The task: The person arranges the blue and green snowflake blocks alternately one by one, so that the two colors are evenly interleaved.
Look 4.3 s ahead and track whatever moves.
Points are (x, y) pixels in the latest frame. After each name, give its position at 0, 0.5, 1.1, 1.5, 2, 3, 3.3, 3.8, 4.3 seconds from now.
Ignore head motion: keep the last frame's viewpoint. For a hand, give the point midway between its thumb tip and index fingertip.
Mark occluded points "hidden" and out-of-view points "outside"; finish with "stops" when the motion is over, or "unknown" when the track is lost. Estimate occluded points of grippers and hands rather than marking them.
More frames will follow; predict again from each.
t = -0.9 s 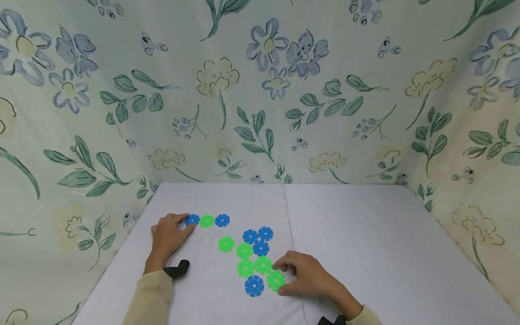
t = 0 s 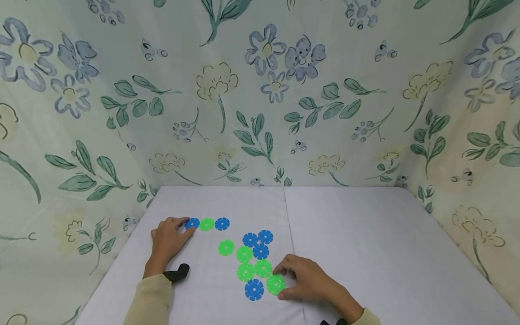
green snowflake block: (275, 284) (276, 286) (276, 286) (278, 287) (277, 278) (262, 238) (252, 225) (240, 213) (237, 209)
right hand: (280, 288) (279, 289) (279, 290) (281, 291) (281, 281) (266, 242) (255, 228) (244, 214) (241, 210)

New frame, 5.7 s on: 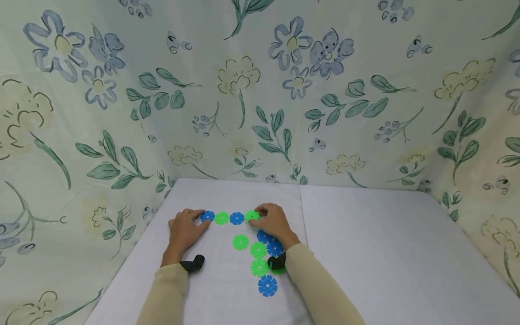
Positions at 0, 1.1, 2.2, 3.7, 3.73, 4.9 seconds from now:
right hand: (255, 218) (255, 221) (265, 209) (287, 225) (287, 226) (286, 236)

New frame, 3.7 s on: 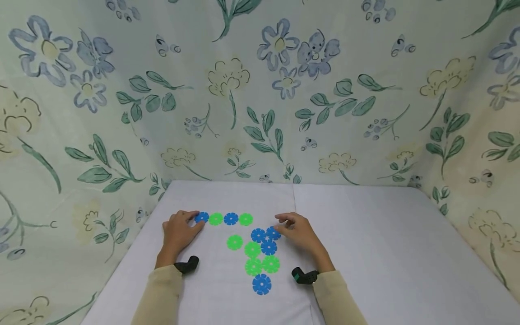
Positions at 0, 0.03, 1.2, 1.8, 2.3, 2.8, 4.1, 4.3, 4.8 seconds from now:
blue snowflake block: (273, 233) (273, 233) (273, 233) (273, 233) (273, 233) (273, 233) (274, 233) (272, 228) (269, 213)
right hand: (279, 224) (280, 224) (279, 234) (279, 235) (279, 235) (278, 235) (278, 235) (276, 231) (273, 216)

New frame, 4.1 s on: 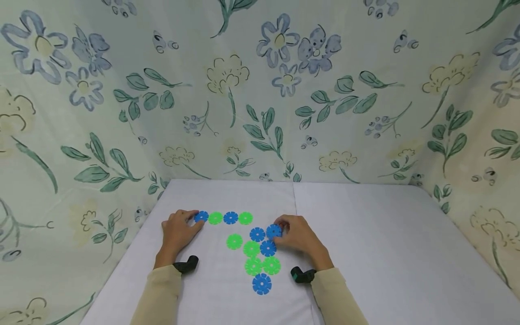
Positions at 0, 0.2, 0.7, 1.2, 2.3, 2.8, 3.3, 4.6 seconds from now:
blue snowflake block: (274, 232) (272, 228) (269, 213) (262, 208) (260, 219) stops
right hand: (278, 235) (277, 230) (274, 215) (267, 209) (264, 220) (264, 221) (264, 221) (271, 236)

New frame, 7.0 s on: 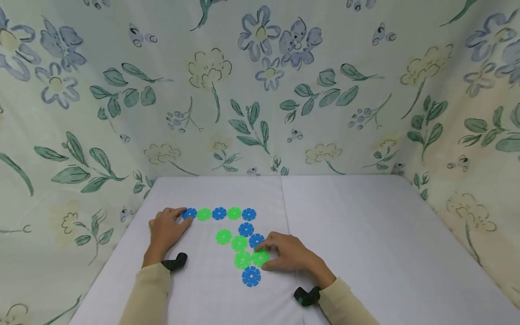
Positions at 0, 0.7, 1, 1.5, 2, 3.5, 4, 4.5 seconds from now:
green snowflake block: (260, 257) (260, 258) (262, 259) (264, 259) (271, 239) (264, 210) stops
right hand: (263, 262) (262, 263) (262, 263) (264, 263) (272, 242) (265, 210) (266, 213) (266, 214)

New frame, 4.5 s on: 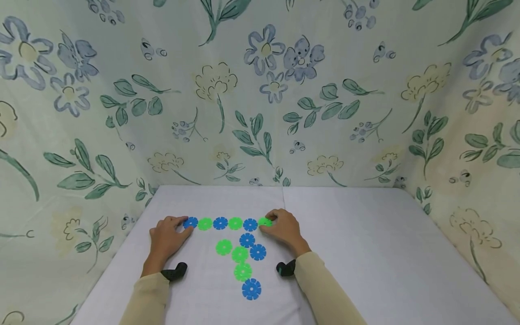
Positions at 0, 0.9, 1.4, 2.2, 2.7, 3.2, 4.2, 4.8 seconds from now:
right hand: (268, 224) (267, 225) (267, 222) (267, 216) (260, 226) (254, 236) (250, 242) (250, 242)

